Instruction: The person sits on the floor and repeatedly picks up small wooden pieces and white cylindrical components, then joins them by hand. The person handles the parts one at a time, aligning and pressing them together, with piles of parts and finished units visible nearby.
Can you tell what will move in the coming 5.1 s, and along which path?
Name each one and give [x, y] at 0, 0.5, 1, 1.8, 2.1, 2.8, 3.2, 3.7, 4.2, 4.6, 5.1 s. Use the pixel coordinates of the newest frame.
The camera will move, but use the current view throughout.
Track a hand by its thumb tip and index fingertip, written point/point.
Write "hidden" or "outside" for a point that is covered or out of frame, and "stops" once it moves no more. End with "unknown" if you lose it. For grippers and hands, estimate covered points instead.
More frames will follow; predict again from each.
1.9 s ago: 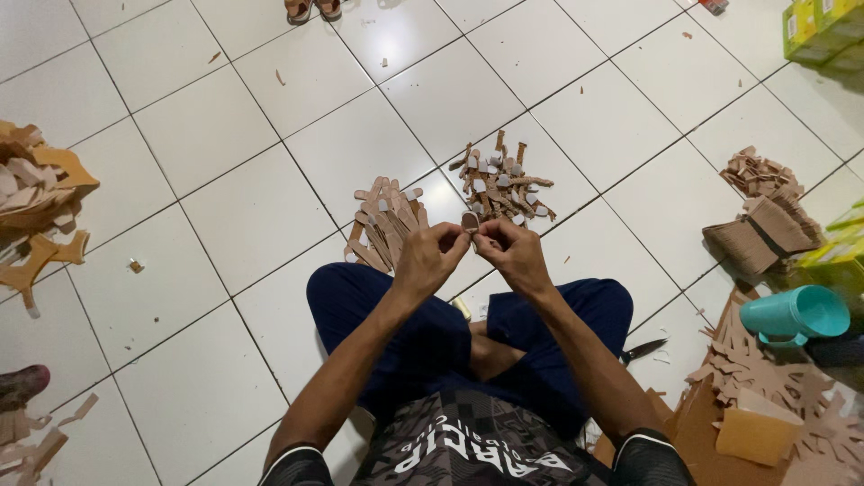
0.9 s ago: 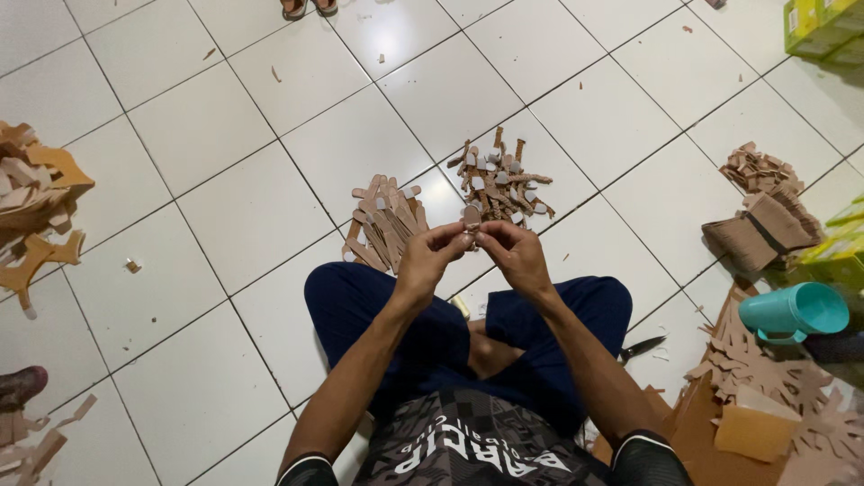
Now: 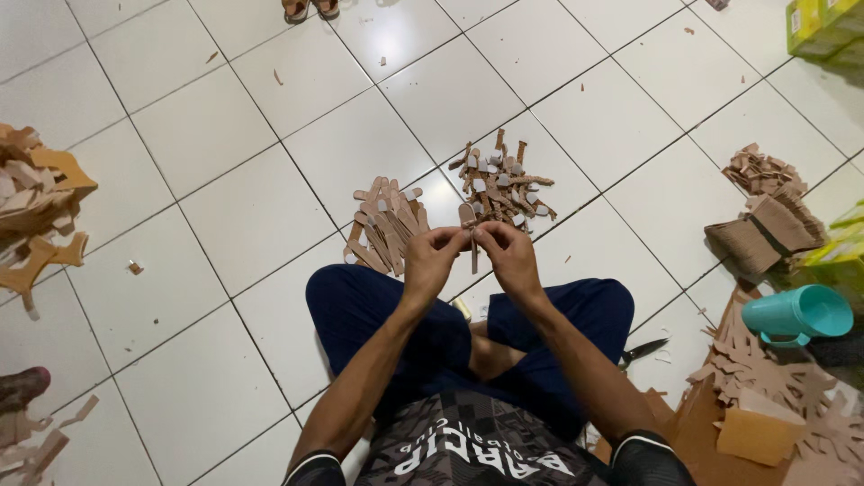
tan slit leather strap: [471, 236] [475, 247] [459, 241] [475, 249] [476, 237] [474, 234] [470, 237] [465, 232] [457, 226] [463, 229] [468, 244]
left hand: [467, 237]/[467, 233] [471, 252]/[472, 247] [457, 246]/[456, 245] [473, 247]/[477, 252] [472, 243]/[466, 228] [471, 243]/[469, 238] [465, 243]/[462, 238] [464, 238]/[466, 237] [454, 235]/[455, 233] [459, 238]/[457, 238] [468, 246]/[466, 253]
right hand: [476, 231]/[471, 233] [473, 233]/[467, 238] [466, 252]/[468, 246] [480, 247]/[486, 241] [482, 240]/[477, 235] [478, 242]/[479, 237] [475, 242]/[476, 239] [473, 233]/[471, 231] [464, 238]/[457, 233] [469, 241]/[468, 236] [475, 250]/[480, 243]

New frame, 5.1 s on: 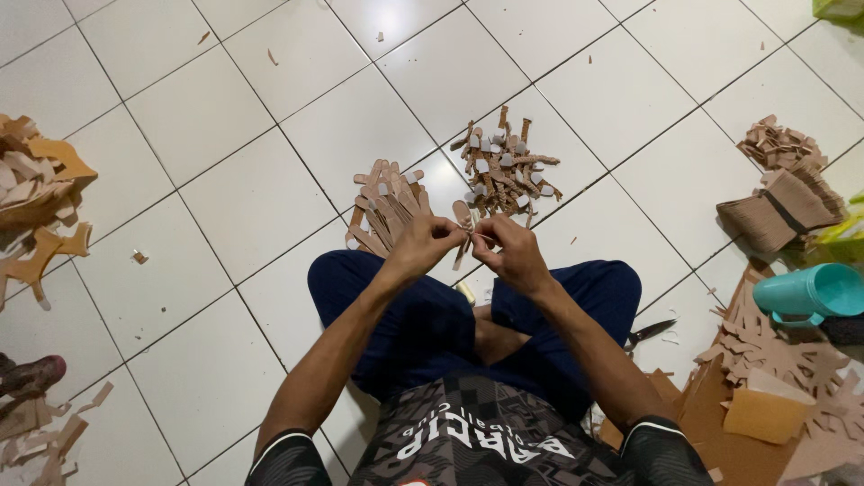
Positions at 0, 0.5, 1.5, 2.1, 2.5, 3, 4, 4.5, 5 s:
tan slit leather strap: [466, 232] [470, 215] [461, 216] [464, 220] [478, 295] [455, 297] [467, 166] [462, 167] [455, 170]
left hand: [466, 234]/[464, 241] [467, 224]/[462, 206] [455, 227]/[458, 224] [462, 232]/[463, 229] [475, 313]/[477, 304] [452, 315]/[451, 306] [461, 173]/[458, 166] [463, 183]/[464, 177] [453, 184]/[454, 185]
right hand: [473, 238]/[478, 231] [475, 224]/[471, 218] [469, 222]/[469, 216] [471, 227]/[468, 224] [493, 284]/[475, 287] [468, 315]/[463, 307] [475, 172]/[470, 174] [469, 182]/[465, 181] [466, 180]/[465, 177]

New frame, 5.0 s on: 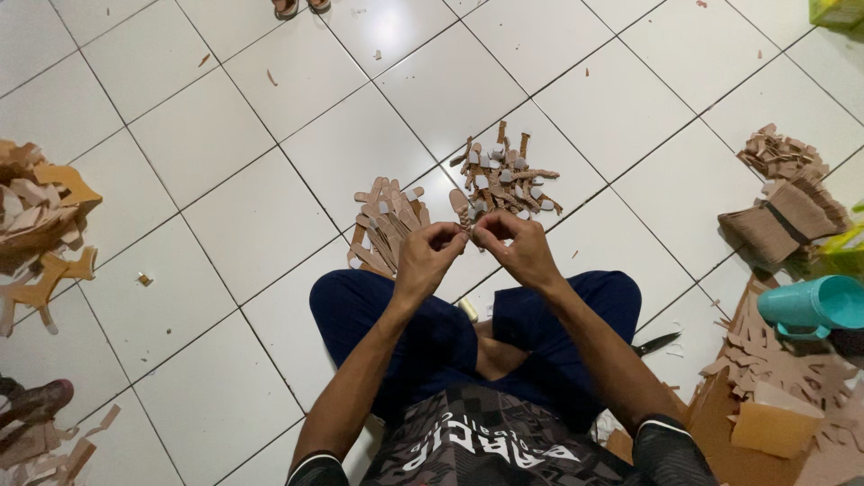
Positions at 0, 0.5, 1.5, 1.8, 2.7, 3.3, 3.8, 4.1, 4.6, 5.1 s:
tan slit leather strap: [464, 219] [463, 216] [457, 210] [473, 210] [494, 220] [487, 224] stops
left hand: [463, 235]/[464, 233] [466, 230]/[469, 227] [453, 225]/[453, 223] [470, 224]/[472, 222] [497, 235]/[495, 227] [490, 240]/[490, 227] [492, 243]/[489, 241] [487, 238]/[495, 237] [490, 243]/[490, 239] [487, 248]/[486, 245]
right hand: [477, 231]/[475, 225] [474, 226]/[470, 231] [467, 226]/[465, 220] [479, 226]/[475, 224] [503, 230]/[495, 232] [497, 241]/[494, 239] [498, 235]/[494, 236] [496, 243]/[489, 243] [498, 236]/[495, 238] [500, 241]/[495, 234]

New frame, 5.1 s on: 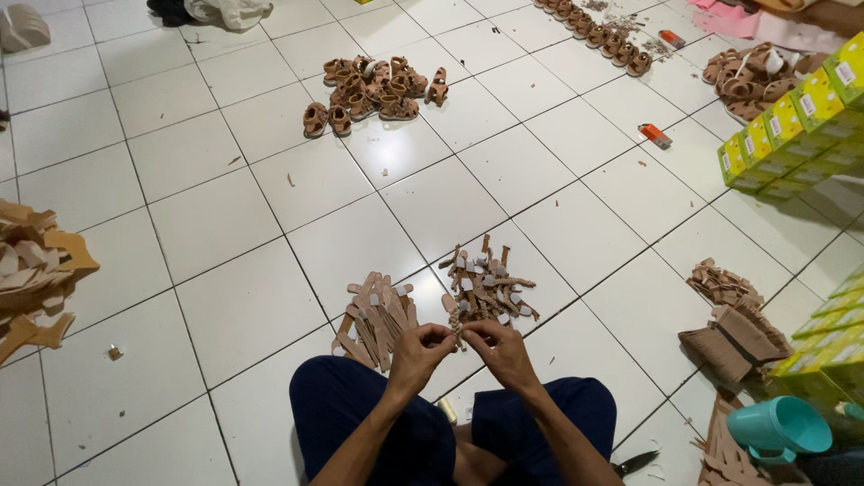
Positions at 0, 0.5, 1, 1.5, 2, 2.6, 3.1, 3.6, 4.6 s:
tan slit leather strap: [454, 320] [455, 313] [453, 316] [459, 317] [453, 313] [451, 310] [443, 304] [440, 303] [452, 340]
left hand: [455, 338]/[454, 337] [454, 328]/[454, 327] [456, 335]/[457, 336] [459, 332]/[460, 329] [454, 331]/[459, 334] [453, 335]/[456, 324] [449, 327]/[450, 325] [441, 329]/[438, 322] [447, 345]/[445, 336]
right hand: [465, 333]/[462, 328] [464, 325]/[458, 329] [462, 333]/[456, 333] [467, 333]/[465, 333] [463, 331]/[468, 326] [464, 326]/[461, 328] [457, 323]/[457, 322] [449, 322]/[448, 329] [458, 340]/[465, 334]

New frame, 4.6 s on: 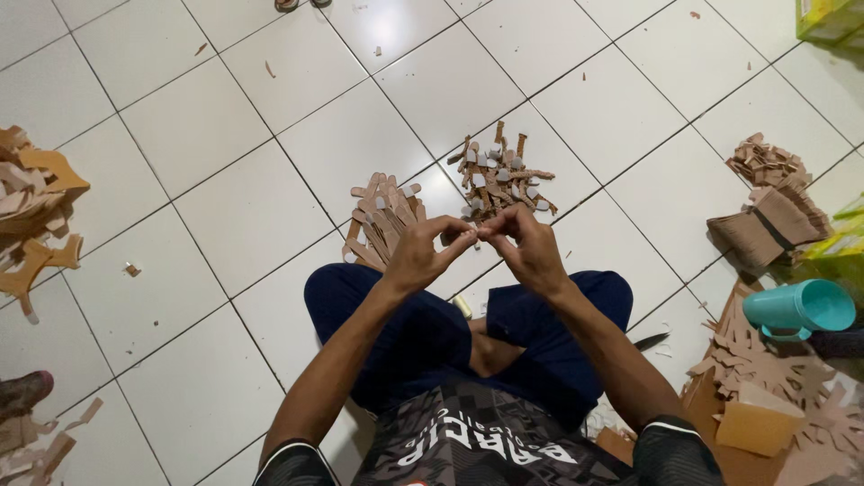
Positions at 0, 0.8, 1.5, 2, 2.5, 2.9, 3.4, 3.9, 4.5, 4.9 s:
tan slit leather strap: [479, 232] [412, 247] [469, 227] [449, 222] [444, 217] [429, 206] [427, 210] [474, 245] [471, 232] [490, 288]
small pale lighter: [478, 237] [478, 237] [473, 199] [484, 244] [485, 241] [497, 253] [512, 265] [508, 258] [502, 271] [531, 224]
left hand: [475, 238]/[472, 228] [419, 236]/[421, 237] [469, 233]/[473, 231] [454, 226]/[454, 222] [444, 214]/[450, 213] [424, 202]/[431, 200] [424, 203]/[429, 200] [477, 250]/[477, 242] [470, 241]/[466, 234] [501, 295]/[499, 229]
right hand: [486, 232]/[493, 225] [471, 177]/[477, 183] [466, 186]/[459, 179] [477, 245]/[471, 238] [465, 242]/[463, 238] [479, 251]/[479, 248] [484, 261]/[482, 256] [484, 251]/[477, 250] [477, 263]/[480, 258] [520, 210]/[513, 226]

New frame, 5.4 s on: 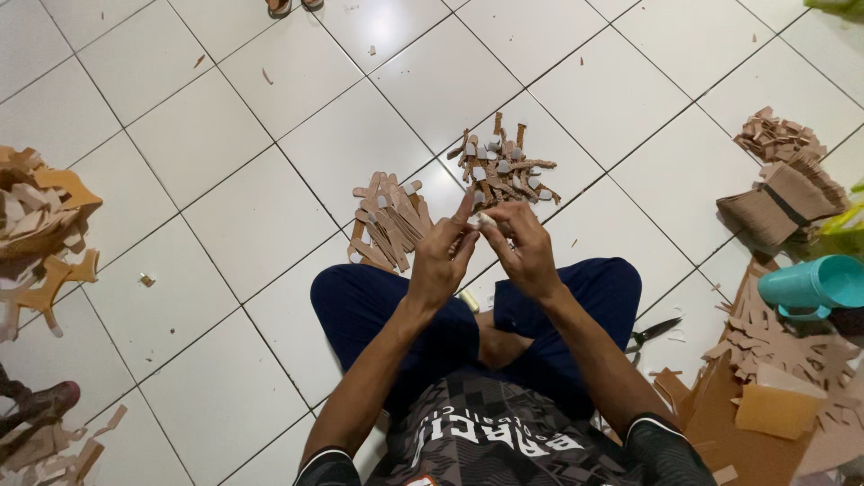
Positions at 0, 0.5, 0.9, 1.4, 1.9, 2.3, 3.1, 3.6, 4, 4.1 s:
tan slit leather strap: [471, 224] [457, 246] [446, 204] [461, 223] [462, 227] [461, 236] hidden hidden hidden hidden
small pale lighter: [486, 221] [485, 240] [495, 226] [499, 240] [513, 224] [497, 249] [480, 228] [462, 218] hidden hidden
tan slit leather strap: hidden hidden hidden hidden hidden hidden hidden [352, 178] [409, 216] [422, 226]
left hand: [480, 234]/[470, 192] [473, 253]/[465, 191] [446, 209]/[441, 210] [460, 226]/[445, 214] [465, 240]/[437, 203] [460, 230]/[471, 230] [377, 196]/[370, 193] [376, 166]/[362, 148] [407, 188]/[401, 170] [423, 201]/[420, 185]
right hand: [485, 232]/[488, 217] [469, 271]/[459, 252] [493, 233]/[483, 228] [479, 229]/[475, 228] [485, 222]/[480, 219] [474, 243]/[473, 246] [471, 207]/[467, 217] [441, 207]/[445, 205] [428, 200]/[433, 194] [429, 198]/[430, 197]

